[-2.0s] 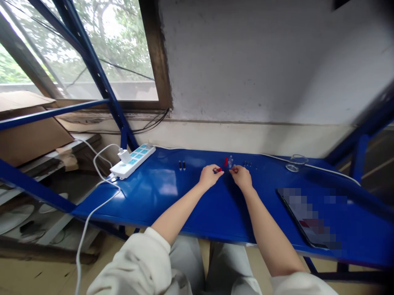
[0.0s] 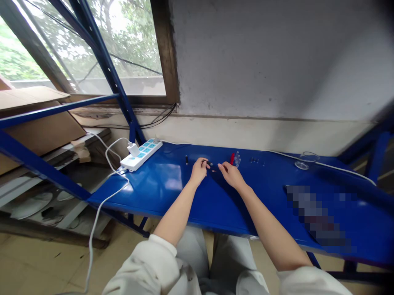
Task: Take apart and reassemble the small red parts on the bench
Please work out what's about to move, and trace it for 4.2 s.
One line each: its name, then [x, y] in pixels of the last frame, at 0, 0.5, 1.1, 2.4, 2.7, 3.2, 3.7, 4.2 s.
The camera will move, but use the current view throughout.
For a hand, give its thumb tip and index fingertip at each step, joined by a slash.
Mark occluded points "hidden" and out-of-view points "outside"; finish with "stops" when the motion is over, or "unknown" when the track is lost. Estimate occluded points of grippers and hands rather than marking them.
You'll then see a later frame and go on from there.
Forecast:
small black cylindrical part: [207, 165] [215, 163] [215, 163] [228, 165] stops
small black cylindrical part: [187, 160] [187, 160] [187, 160] [187, 160] [187, 160] [187, 160] [187, 160] [205, 162]
left hand: [205, 162]/[208, 160] [215, 162]/[217, 160] [212, 159]/[214, 162] [233, 167]/[231, 167] [232, 168]/[230, 168] [230, 168]/[227, 164] unknown
right hand: [220, 165]/[221, 171] [222, 160]/[222, 169] [220, 163]/[218, 168] [237, 170]/[237, 171] [236, 169]/[238, 170] [237, 169]/[239, 170] [229, 170]/[234, 178] [220, 167]/[218, 173]

